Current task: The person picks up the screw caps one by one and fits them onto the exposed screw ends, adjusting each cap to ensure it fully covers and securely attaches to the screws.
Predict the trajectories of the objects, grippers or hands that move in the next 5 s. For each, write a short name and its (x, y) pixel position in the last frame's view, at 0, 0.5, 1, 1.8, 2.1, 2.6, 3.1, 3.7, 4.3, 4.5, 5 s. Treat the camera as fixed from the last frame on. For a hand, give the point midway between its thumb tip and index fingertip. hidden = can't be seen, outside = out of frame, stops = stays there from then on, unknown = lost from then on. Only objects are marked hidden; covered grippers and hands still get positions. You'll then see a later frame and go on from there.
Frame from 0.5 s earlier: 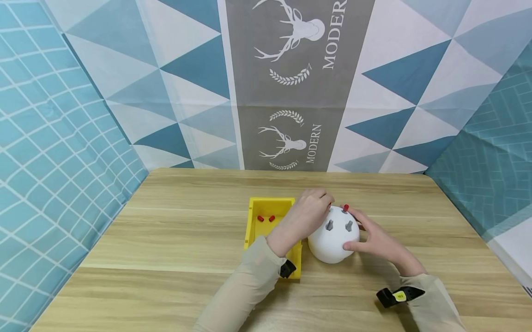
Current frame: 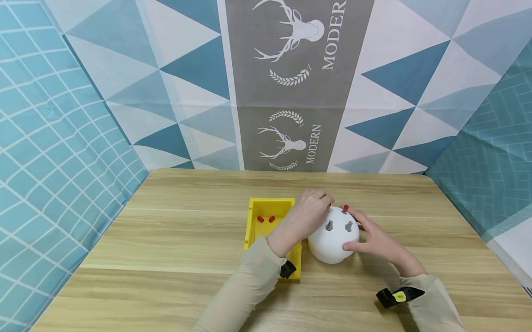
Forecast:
left hand: (328, 205) (327, 207) (328, 208) (325, 208) (318, 206) (302, 205) (289, 203) (279, 208) (275, 214) stops

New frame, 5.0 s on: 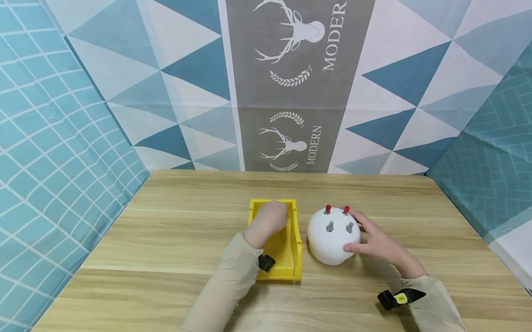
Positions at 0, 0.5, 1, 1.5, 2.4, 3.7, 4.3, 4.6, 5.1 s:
left hand: (278, 219) (281, 224) (281, 227) (280, 227) (280, 229) (274, 231) (278, 228) stops

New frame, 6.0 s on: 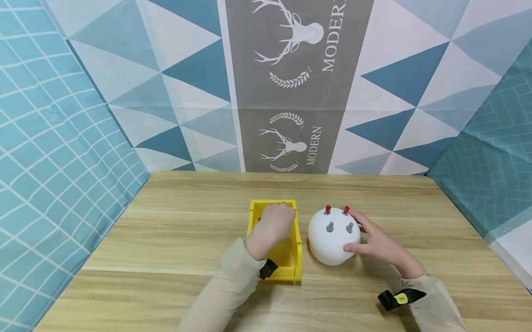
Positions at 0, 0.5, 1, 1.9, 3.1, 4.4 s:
left hand: (281, 222) (285, 220) (290, 218) (299, 218) (316, 214) (329, 214)

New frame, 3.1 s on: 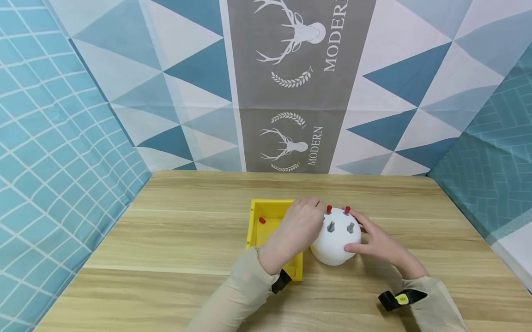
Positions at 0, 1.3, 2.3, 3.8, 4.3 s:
left hand: (317, 213) (331, 214) (335, 217) (341, 217) (345, 218)

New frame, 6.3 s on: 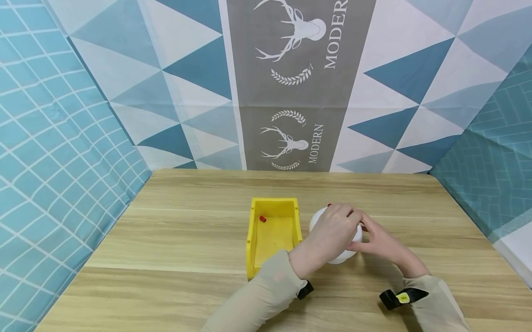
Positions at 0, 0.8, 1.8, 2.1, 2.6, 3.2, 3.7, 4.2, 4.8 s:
left hand: (353, 222) (354, 226) (354, 229) (354, 226) (353, 222) (342, 215) (326, 210) (307, 207) (288, 209)

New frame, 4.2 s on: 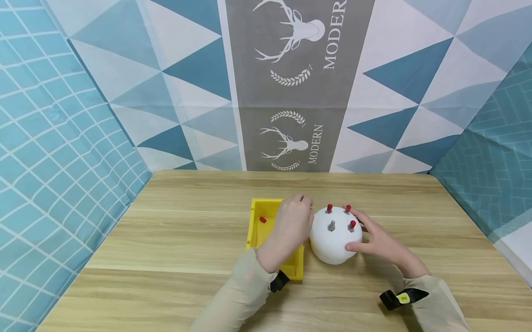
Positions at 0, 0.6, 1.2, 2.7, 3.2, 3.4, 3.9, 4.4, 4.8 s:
left hand: (307, 208) (288, 209) (280, 213) (280, 224) (278, 227) (278, 228) (277, 229) (278, 225) (279, 225)

